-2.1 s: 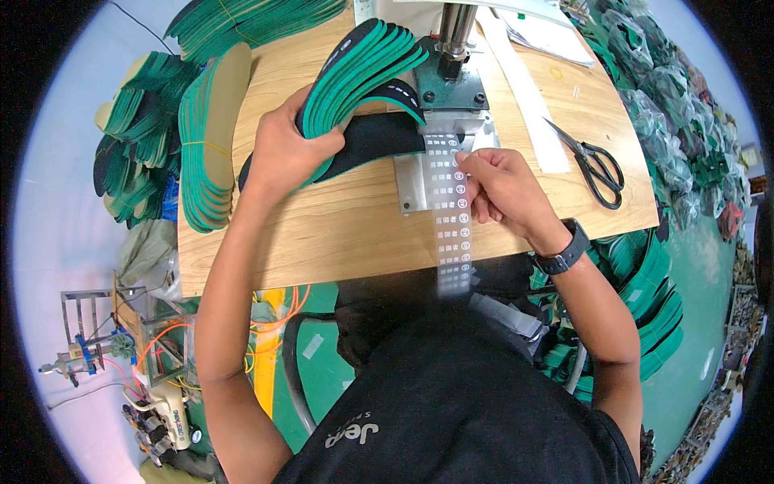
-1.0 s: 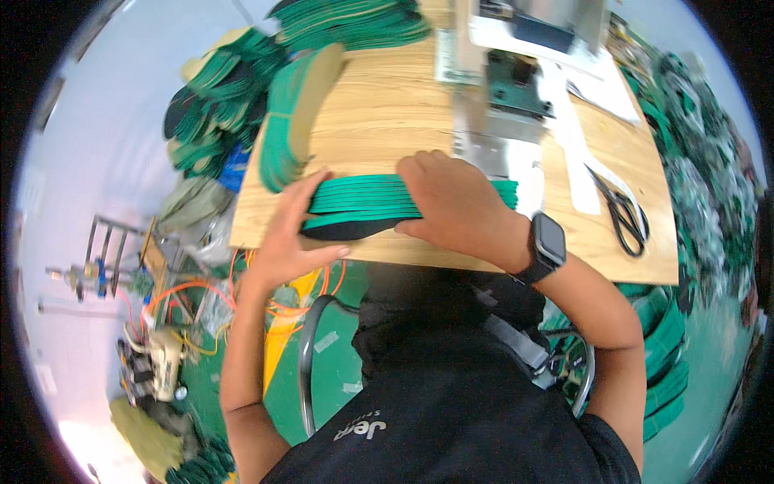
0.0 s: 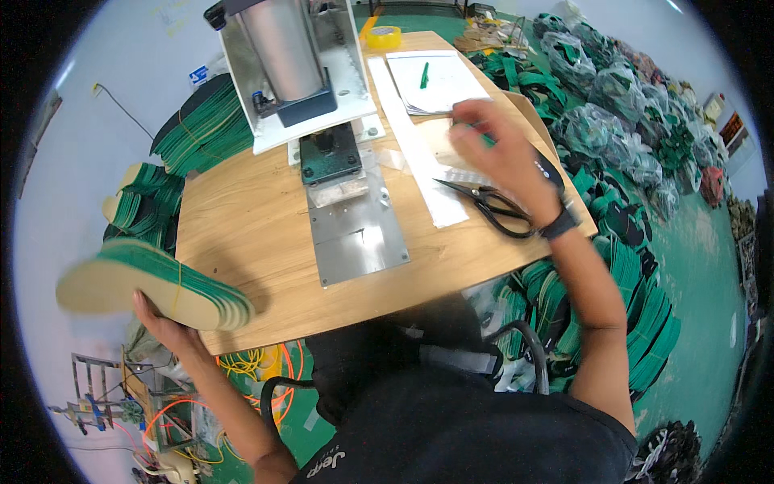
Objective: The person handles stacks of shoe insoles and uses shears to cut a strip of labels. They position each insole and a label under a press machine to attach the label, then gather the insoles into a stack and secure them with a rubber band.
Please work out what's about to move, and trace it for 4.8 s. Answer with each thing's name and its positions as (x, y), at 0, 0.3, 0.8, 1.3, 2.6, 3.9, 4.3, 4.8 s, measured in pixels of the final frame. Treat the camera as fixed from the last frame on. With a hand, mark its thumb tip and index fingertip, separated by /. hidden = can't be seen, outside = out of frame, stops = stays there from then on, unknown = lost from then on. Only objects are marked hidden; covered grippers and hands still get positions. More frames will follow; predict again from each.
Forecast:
stack of green and black insoles with tan undersides: (157, 288) (276, 305) (300, 320) (313, 378) (340, 285) (337, 276) (330, 284) (335, 289)
yellow rubber band: (179, 288) (305, 338) hidden hidden (412, 221) (422, 235) (415, 231) (446, 226)
left hand: (134, 297)/(138, 275) (235, 309)/(264, 277) (263, 314)/(271, 292) (308, 354)/(311, 339) (300, 323)/(278, 281) (297, 311)/(273, 261) (284, 303)/(267, 270) (276, 312)/(261, 262)
right hand: (453, 139)/(458, 113) (320, 342)/(304, 319) (385, 428)/(395, 419) (368, 354)/(347, 375) (392, 291)/(388, 227) (407, 282)/(386, 227) (401, 284)/(386, 235) (416, 297)/(419, 218)

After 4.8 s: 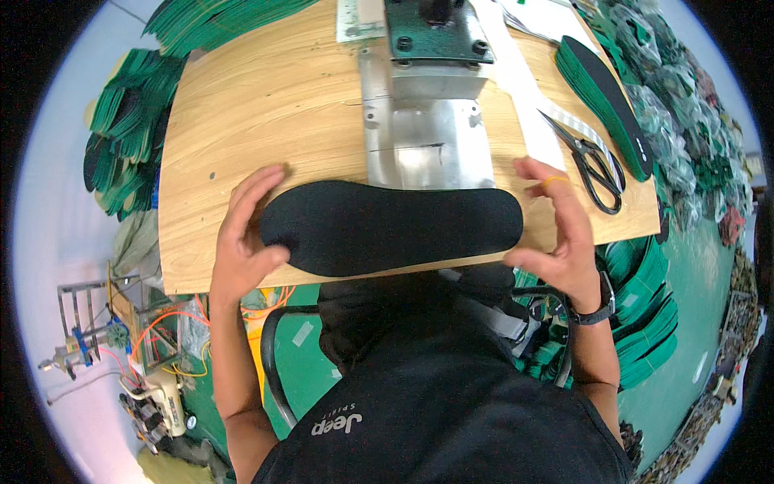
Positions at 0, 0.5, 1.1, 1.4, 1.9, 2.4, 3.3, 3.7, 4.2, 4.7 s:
stack of green and black insoles with tan undersides: (389, 226) (387, 228) (367, 180) (349, 133) stops
clear strip of white labels: (578, 126) (578, 126) (578, 126) (578, 126) (578, 126) (587, 136) (470, 234) (424, 261) (433, 296) (430, 303)
black shears: (589, 163) (589, 163) (589, 163) (589, 163) (589, 163) (589, 163) (607, 232) (502, 326) (488, 329) (476, 329)
yellow rubber band: (553, 180) (537, 193) (511, 139) hidden hidden hidden hidden hidden hidden hidden
left hand: (298, 254)/(279, 174) (300, 277)/(287, 169) (289, 227)/(253, 133) (277, 177)/(242, 97) (214, 178)/(193, 142) (528, 213)/(534, 209) (463, 251)/(473, 256) (419, 261)/(425, 257) (435, 277)/(438, 271) (437, 282)/(433, 283)
right hand: (502, 262)/(529, 160) (490, 256)/(510, 179) (469, 197)/(482, 138) (445, 141)/(457, 105) (558, 98)/(564, 74) (590, 120)/(592, 126) (586, 272)/(594, 256) (503, 384)/(491, 332) (486, 385)/(480, 324) (483, 377)/(472, 345)

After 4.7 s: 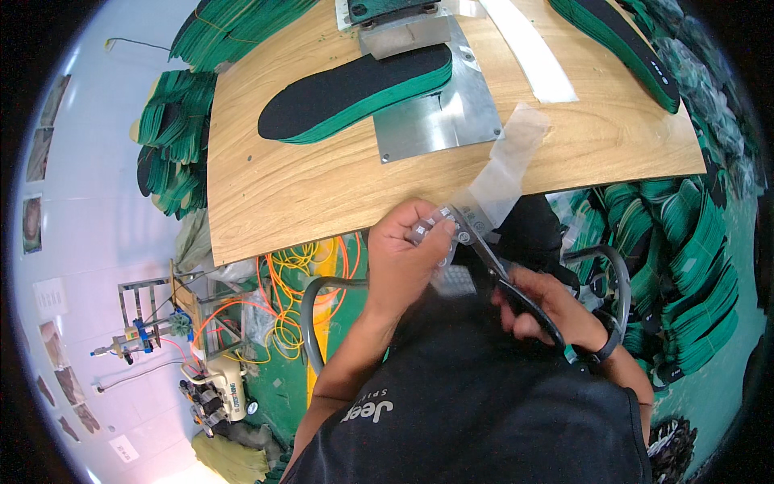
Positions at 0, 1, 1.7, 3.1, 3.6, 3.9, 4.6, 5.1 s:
clear strip of white labels: (445, 246) (457, 177) (412, 111) (389, 101) (419, 87) (407, 99) (394, 110) (417, 91)
black shears: (502, 278) (610, 74) stops
left hand: (449, 221)/(444, 223) (433, 164)/(463, 156) (348, 98)/(322, 52) (363, 110)/(352, 50) (339, 75)/(346, 54) (308, 59)/(331, 63) (333, 66)/(342, 60) (361, 102)/(348, 61)
right hand: (506, 330)/(501, 298) (517, 179)/(520, 161) (447, 103)/(447, 124) (439, 80)/(444, 101) (501, 94)/(492, 114) (462, 82)/(462, 101) (442, 80)/(448, 104) (494, 75)/(486, 94)

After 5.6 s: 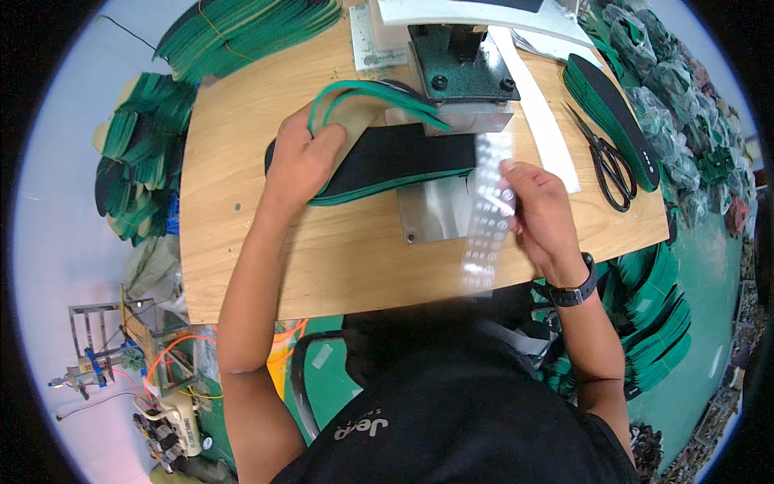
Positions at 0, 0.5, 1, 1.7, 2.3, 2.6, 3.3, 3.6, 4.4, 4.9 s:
stack of green and black insoles with tan undersides: (369, 148) (368, 147) (387, 139) (363, 143) (366, 148) (379, 145) (376, 140) (352, 140) (381, 139) (352, 138)
clear strip of white labels: (490, 212) (470, 216) (464, 216) (470, 220) (464, 214) (457, 211) (509, 211) (462, 205) (462, 205) (468, 195)
left hand: (346, 135)/(357, 113) (354, 99)/(352, 108) (400, 177)/(376, 120) (332, 124)/(338, 126) (351, 133)/(345, 139) (396, 181)/(379, 127) (379, 156)/(362, 137) (323, 122)/(322, 134) (394, 184)/(380, 102) (337, 128)/(337, 126)
right hand: (507, 162)/(504, 187) (472, 166)/(473, 193) (471, 163)/(473, 193) (484, 184)/(485, 209) (469, 168)/(473, 195) (475, 167)/(478, 197) (524, 170)/(514, 187) (471, 166)/(474, 187) (476, 163)/(480, 196) (485, 163)/(482, 182)

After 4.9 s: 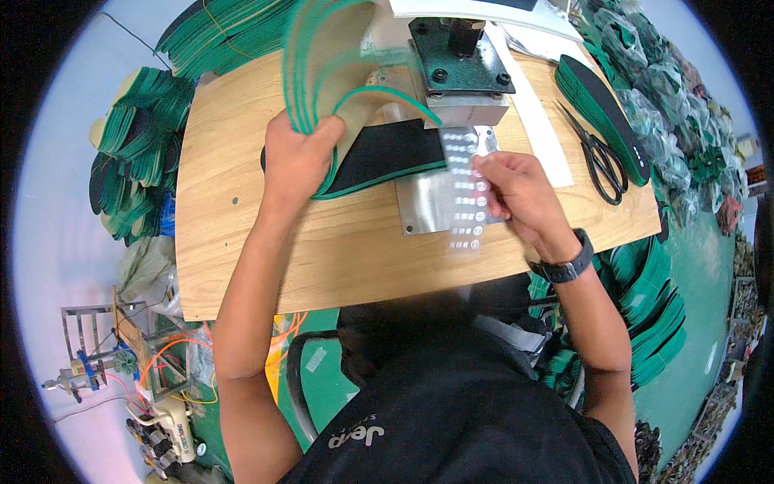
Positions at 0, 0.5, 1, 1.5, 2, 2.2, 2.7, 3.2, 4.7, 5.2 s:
stack of green and black insoles with tan undersides: (353, 131) (354, 129) (383, 128) (351, 132) (346, 125) (348, 127) (359, 129) (368, 127) (342, 131) (339, 129)
left hand: (338, 120)/(338, 119) (338, 125)/(335, 124) (390, 174)/(378, 101) (347, 126)/(341, 122) (330, 123)/(327, 126) (334, 124)/(328, 127) (357, 139)/(345, 127) (380, 166)/(365, 121) (327, 134)/(321, 133) (326, 132)/(321, 130)
right hand: (482, 156)/(479, 175) (465, 159)/(469, 181) (473, 160)/(476, 189) (482, 160)/(479, 182) (478, 159)/(479, 184) (466, 159)/(472, 183) (466, 160)/(469, 184) (486, 172)/(489, 194) (459, 162)/(473, 187) (462, 163)/(475, 189)

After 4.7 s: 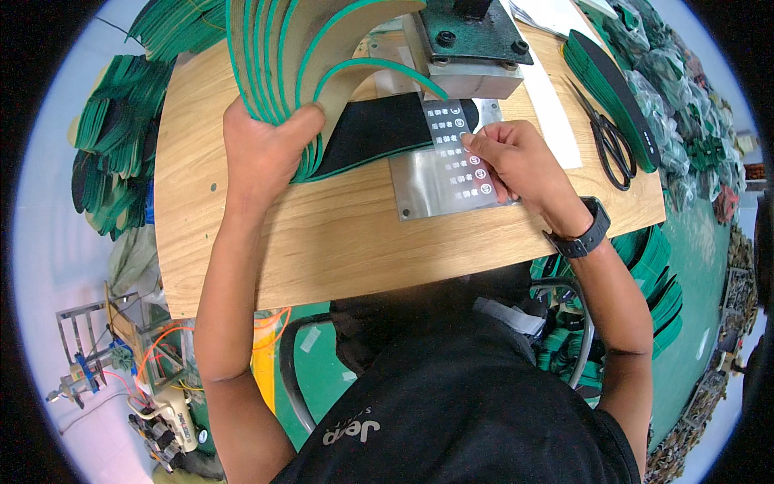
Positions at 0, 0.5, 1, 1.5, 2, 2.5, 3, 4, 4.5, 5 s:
stack of green and black insoles with tan undersides: (327, 103) (322, 101) (336, 104) (364, 101) (326, 102) (322, 101) (372, 100) (318, 94) (328, 94) (329, 89)
clear strip of white labels: (460, 151) (456, 154) (461, 160) (509, 154) (458, 146) (458, 153) (470, 149) (445, 140) (450, 148) (445, 140)
left hand: (309, 108)/(302, 106) (308, 105)/(302, 103) (334, 114)/(318, 94) (362, 135)/(346, 74) (322, 112)/(312, 102) (322, 112)/(310, 98) (367, 148)/(341, 59) (309, 113)/(300, 98) (324, 107)/(305, 98) (313, 126)/(296, 106)
right hand: (461, 137)/(475, 165) (464, 138)/(479, 168) (467, 141)/(480, 173) (514, 143)/(509, 167) (460, 132)/(475, 161) (459, 137)/(474, 163) (482, 145)/(487, 168) (457, 139)/(469, 169) (457, 139)/(469, 168) (461, 147)/(470, 172)

